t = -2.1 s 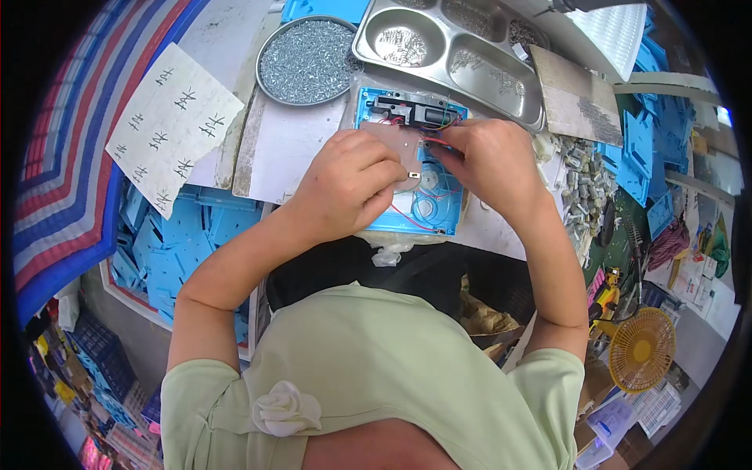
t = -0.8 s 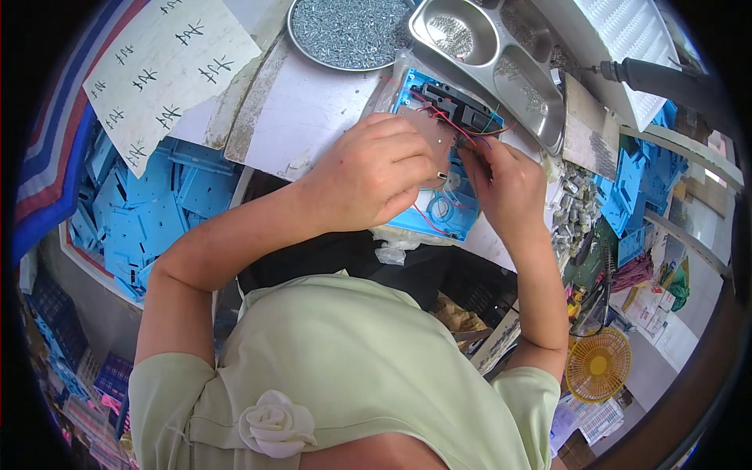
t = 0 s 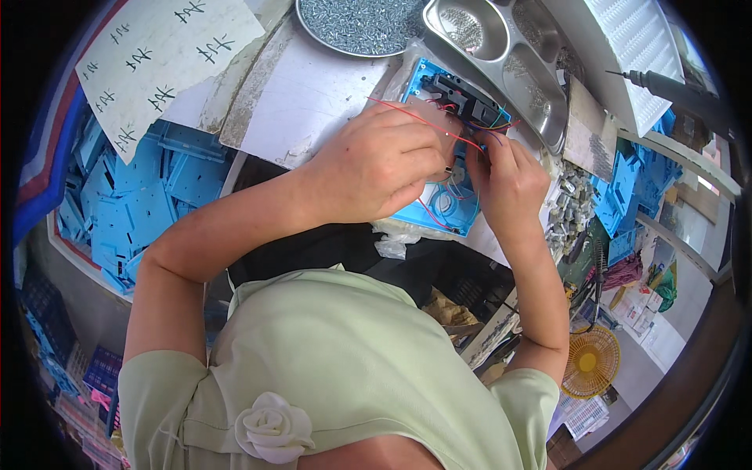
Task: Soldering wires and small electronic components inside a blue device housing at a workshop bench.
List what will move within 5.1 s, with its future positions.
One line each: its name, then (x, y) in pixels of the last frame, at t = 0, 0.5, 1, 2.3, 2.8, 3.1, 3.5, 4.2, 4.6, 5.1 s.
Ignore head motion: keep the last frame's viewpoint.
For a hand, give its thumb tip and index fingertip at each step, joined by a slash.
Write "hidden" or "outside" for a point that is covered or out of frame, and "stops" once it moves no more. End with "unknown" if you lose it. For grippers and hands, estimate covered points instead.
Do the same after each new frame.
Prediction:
brown circuit board: (432, 129) (435, 129) (437, 132) (424, 166) (419, 166) (422, 161) (422, 155) (422, 143) stops
red and green wire pair: (468, 142) (467, 150) (482, 141) (500, 222) (494, 218) (496, 220) (505, 217) (423, 256) (395, 254) (313, 292)
left hand: (414, 173)/(436, 171) (416, 174)/(440, 172) (413, 172)/(432, 168) (449, 141)/(447, 128) (444, 137)/(451, 128) (435, 134)/(448, 125) (414, 144)/(434, 132) (390, 161)/(454, 144) (383, 242)/(417, 229) (340, 252)/(340, 248)
right hand: (471, 151)/(482, 138) (471, 166)/(470, 154) (476, 154)/(481, 144) (522, 199)/(512, 188) (515, 194)/(504, 181) (515, 196)/(506, 184) (526, 201)/(520, 190) (443, 299)/(425, 272) (441, 253)/(455, 204) (364, 219)/(377, 202)

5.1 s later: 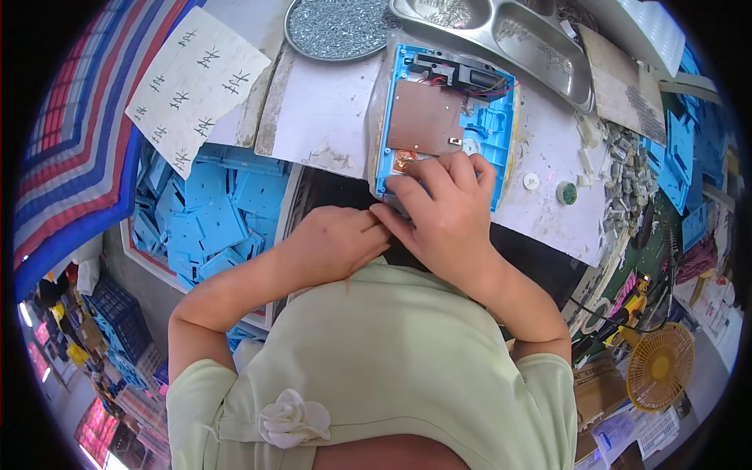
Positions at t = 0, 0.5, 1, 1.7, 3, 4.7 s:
red and green wire pair: (350, 280) (385, 209) (394, 194) (381, 203) (386, 195) hidden
white plastic bracket: hidden hidden hidden hidden (602, 170) (528, 238)
left hand: (376, 241)/(374, 237) (379, 208)/(381, 193) (374, 219)/(378, 203) (373, 205)/(380, 187) (370, 206)/(384, 181) (457, 189)/(470, 175)
right hand: (389, 205)/(395, 186) (612, 100)/(614, 92) unknown

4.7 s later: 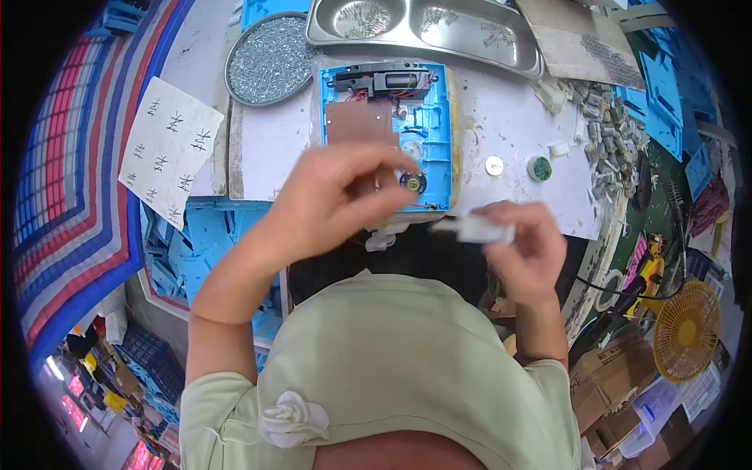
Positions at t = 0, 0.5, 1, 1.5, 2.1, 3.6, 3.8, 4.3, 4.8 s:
white plastic bracket: (479, 230) (459, 154) (432, 149) (428, 148) stops
small silver motor: hidden hidden hidden hidden hidden (611, 179) (607, 166) (574, 176) (541, 164)
left hand: (402, 196)/(412, 179) (379, 183)/(392, 170) (388, 185)/(396, 170) (391, 183)/(397, 170) (392, 187)/(414, 172) (580, 121)/(572, 120) (575, 42)/(564, 28) (586, 30)/(582, 23) (462, 181)/(480, 174)
right hand: (481, 242)/(489, 210) (479, 173)/(480, 148) (452, 167)/(449, 142) (449, 163)/(443, 139) (507, 192)/(502, 165) (589, 181)/(617, 157) (595, 178)/(616, 154) (567, 188)/(577, 162) (549, 176)/(542, 149)

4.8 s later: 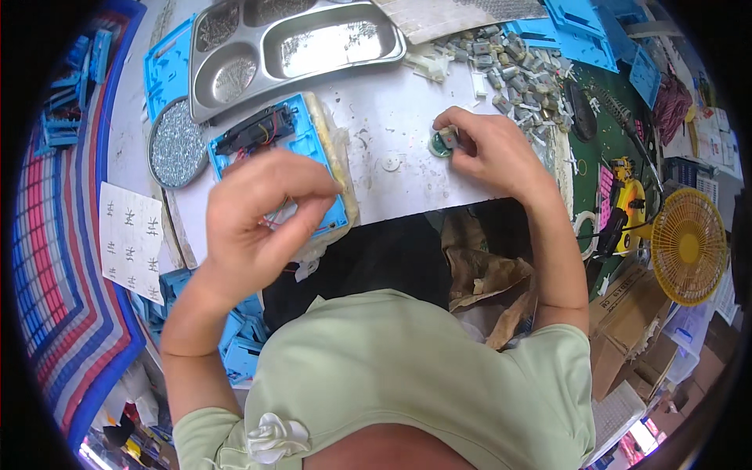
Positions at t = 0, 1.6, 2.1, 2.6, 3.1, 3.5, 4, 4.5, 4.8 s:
small silver motor: (447, 139) (340, 225) (383, 159) (317, 143) (293, 148) hidden hidden hidden hidden
thin yellow wire: hidden hidden hidden (259, 181) (249, 173) (247, 169) (259, 161) (272, 152) (280, 147)
left hand: (322, 199)/(330, 187) (320, 236)/(309, 225) (291, 155)/(293, 138) (264, 210)/(266, 186) (251, 193)/(239, 177) (245, 190)/(232, 182) (280, 168)/(273, 153) (279, 195)/(281, 180) (286, 187)/(273, 158)
right hand: (460, 147)/(442, 124) (352, 233)/(337, 217) (381, 169)/(381, 145) (321, 155)/(318, 129) (299, 155)/(283, 138) (280, 161)/(266, 156) (300, 174)/(290, 167) (287, 164)/(266, 157) (296, 151)/(290, 144)

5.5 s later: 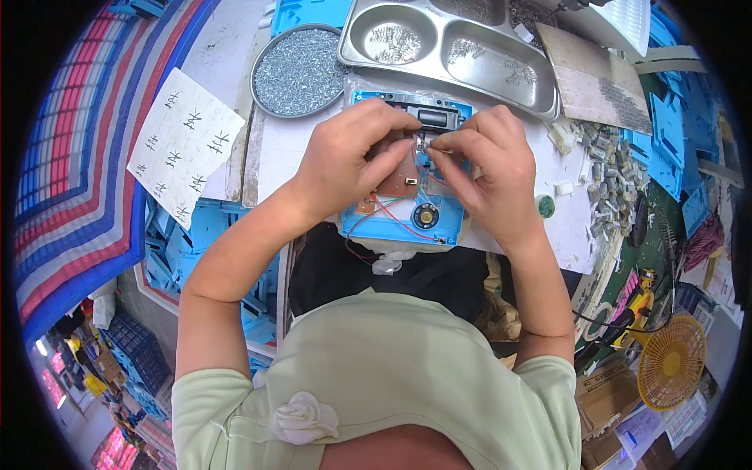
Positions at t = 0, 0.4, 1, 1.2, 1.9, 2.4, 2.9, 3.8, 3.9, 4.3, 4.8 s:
black soldering iron: hidden hidden hidden hidden (670, 262) (660, 305) (576, 198) (489, 133) (481, 129) (529, 150) (543, 217)
thin yellow wire: (423, 143) (435, 144) (441, 142) (442, 151) (446, 148) (449, 146) (433, 180) (431, 175) (430, 175) (445, 163) (456, 163)
left hand: (404, 148)/(414, 129) (417, 148)/(429, 136) (425, 147)/(430, 141) (429, 150)/(438, 143) (429, 162)/(445, 155) (434, 147)/(434, 140) (414, 181)/(427, 169) (417, 178)/(423, 167) (417, 179)/(422, 167) (428, 169)/(429, 159) (434, 166)/(437, 155)
right hand: (438, 156)/(447, 149) (441, 156)/(452, 147) (449, 159)/(458, 153) (537, 196)/(546, 188) (664, 279)/(659, 275) (660, 328)/(661, 316) (558, 210)/(575, 181) (465, 165)/(463, 126) (465, 162)/(459, 122) (492, 178)/(508, 145) (523, 231)/(545, 195)

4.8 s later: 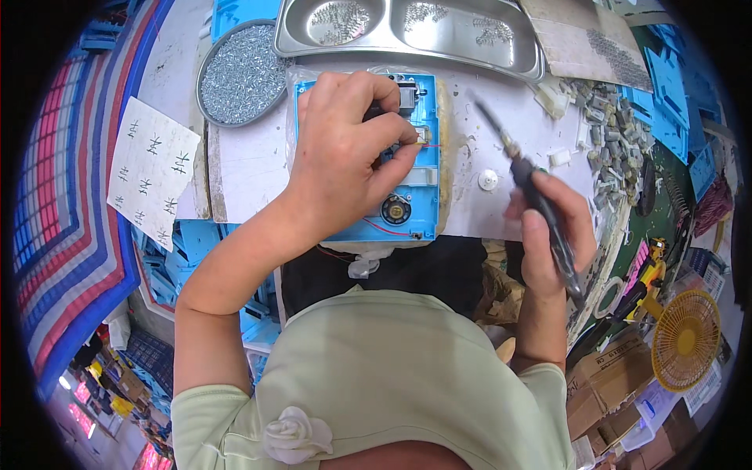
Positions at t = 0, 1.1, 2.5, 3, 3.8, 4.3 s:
black soldering iron: (535, 197) (508, 220) (514, 222) (511, 210) (499, 207) (497, 209)
right hand: (513, 215)/(535, 171) (497, 229)/(511, 211) (501, 228)/(518, 212) (499, 218)/(516, 200) (489, 213)/(503, 196) (486, 213)/(502, 197)

